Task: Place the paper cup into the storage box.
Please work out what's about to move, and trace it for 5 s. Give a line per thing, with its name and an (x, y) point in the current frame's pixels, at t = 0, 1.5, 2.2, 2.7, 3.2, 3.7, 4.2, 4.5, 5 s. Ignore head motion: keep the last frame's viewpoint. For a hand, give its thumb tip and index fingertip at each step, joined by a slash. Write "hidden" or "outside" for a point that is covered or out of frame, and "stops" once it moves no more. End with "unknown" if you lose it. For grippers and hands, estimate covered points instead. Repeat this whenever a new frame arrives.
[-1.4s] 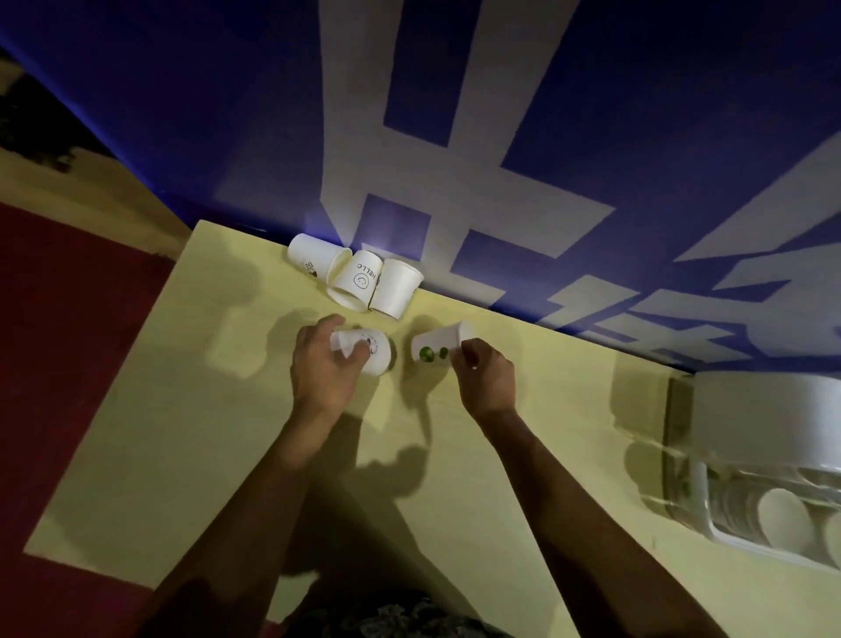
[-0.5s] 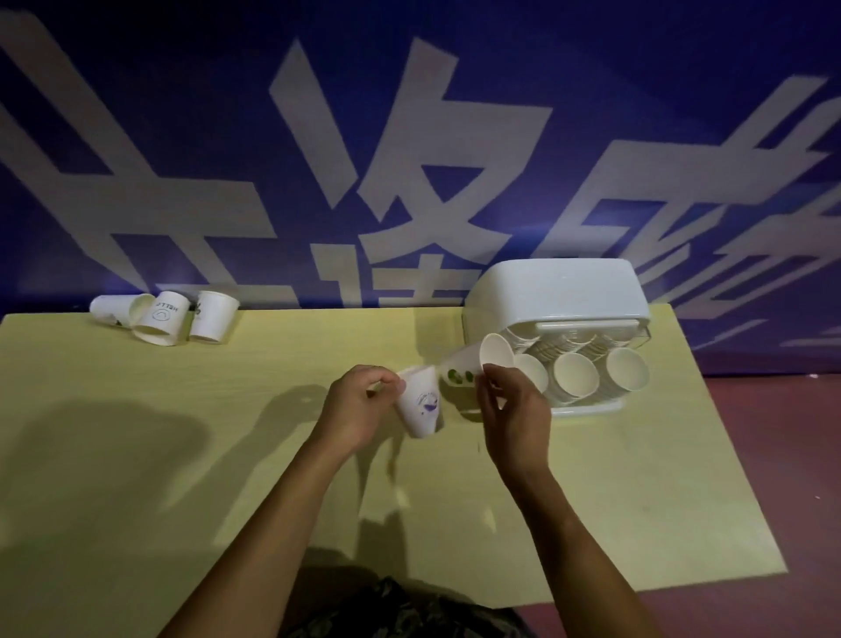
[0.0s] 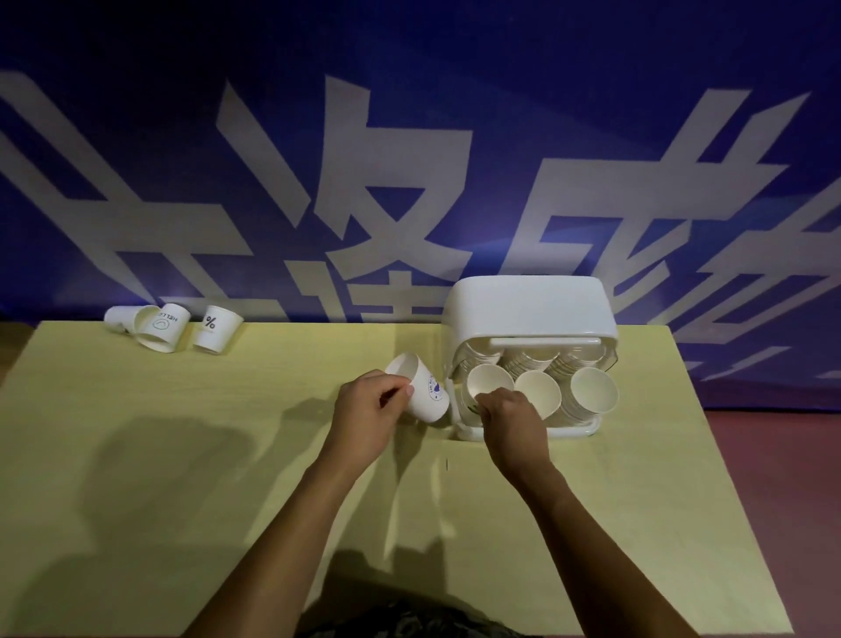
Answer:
white paper cup with purple logo: (419, 388) (484, 387) stops
white paper cup with HELLO smiley: (164, 328) (164, 328) (164, 328) (166, 322) (167, 346) (184, 349) stops
white paper cup with small dark drawing: (127, 320) (127, 320) (127, 320) (127, 320) (127, 320) (127, 315) (109, 303) (141, 321) (160, 343)
left hand: (406, 389)/(410, 391) (296, 398)/(297, 382) (140, 355)/(142, 360) (153, 332)/(148, 337) (146, 342)/(149, 338) (139, 334)/(135, 318) (97, 313)/(93, 317) (129, 329)/(123, 334) (157, 346)/(158, 335)
right hand: (495, 424)/(492, 430) (363, 409)/(365, 396) (210, 354)/(220, 339) (200, 328)/(220, 311) (209, 344)/(206, 335) (202, 344)/(204, 333) (202, 345)/(201, 338) stops

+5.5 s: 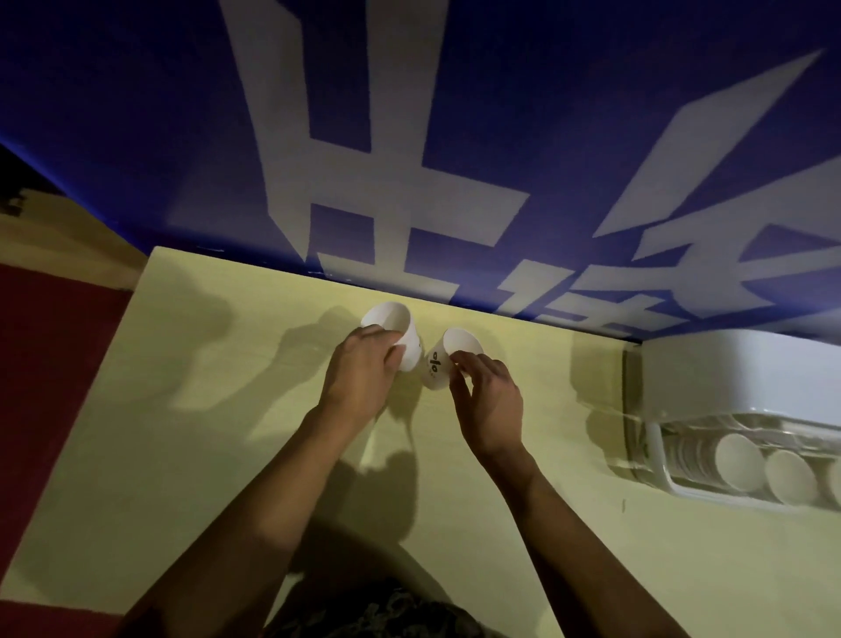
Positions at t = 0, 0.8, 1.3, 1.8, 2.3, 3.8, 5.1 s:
white paper cup with percent sign: (452, 357) (803, 483) outside (794, 481) (788, 477) (786, 460) (787, 462)
white paper cup with HELLO smiley: (401, 346) (680, 460) (781, 480) (723, 462) (725, 459) (724, 456) (735, 462)
white paper cup with small dark drawing: (392, 330) (706, 459) (816, 477) (751, 465) (750, 461) (739, 453) (744, 455)
clear storage box lid with white handle: (762, 431) (762, 431) (762, 431) (762, 431) (762, 431) (762, 431) (752, 451)
left hand: (397, 340)/(396, 332) (725, 486)/(722, 481) (835, 511)/(830, 498) (768, 494)/(763, 492) (767, 482)/(758, 466) (738, 466)/(713, 443) (768, 504)/(768, 491)
right hand: (452, 371)/(452, 360) (798, 519)/(804, 506) outside (796, 521)/(792, 523) (778, 509)/(773, 501) (800, 474)/(779, 469) outside

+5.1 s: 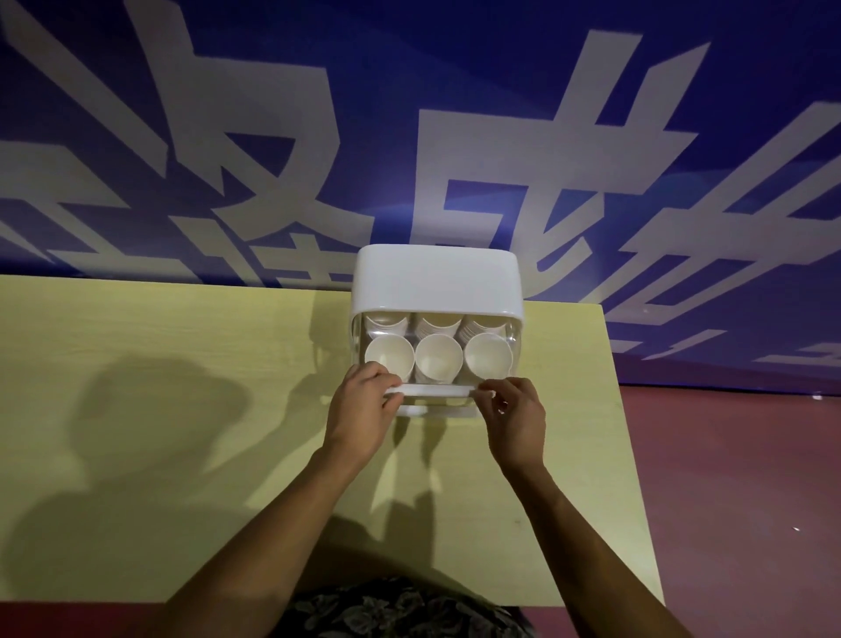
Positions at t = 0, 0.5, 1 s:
left hand: (396, 394)/(399, 382) (382, 391)/(368, 397) (384, 404)/(362, 399)
right hand: (478, 392)/(476, 391) (487, 398)/(514, 385) (477, 406)/(501, 392)

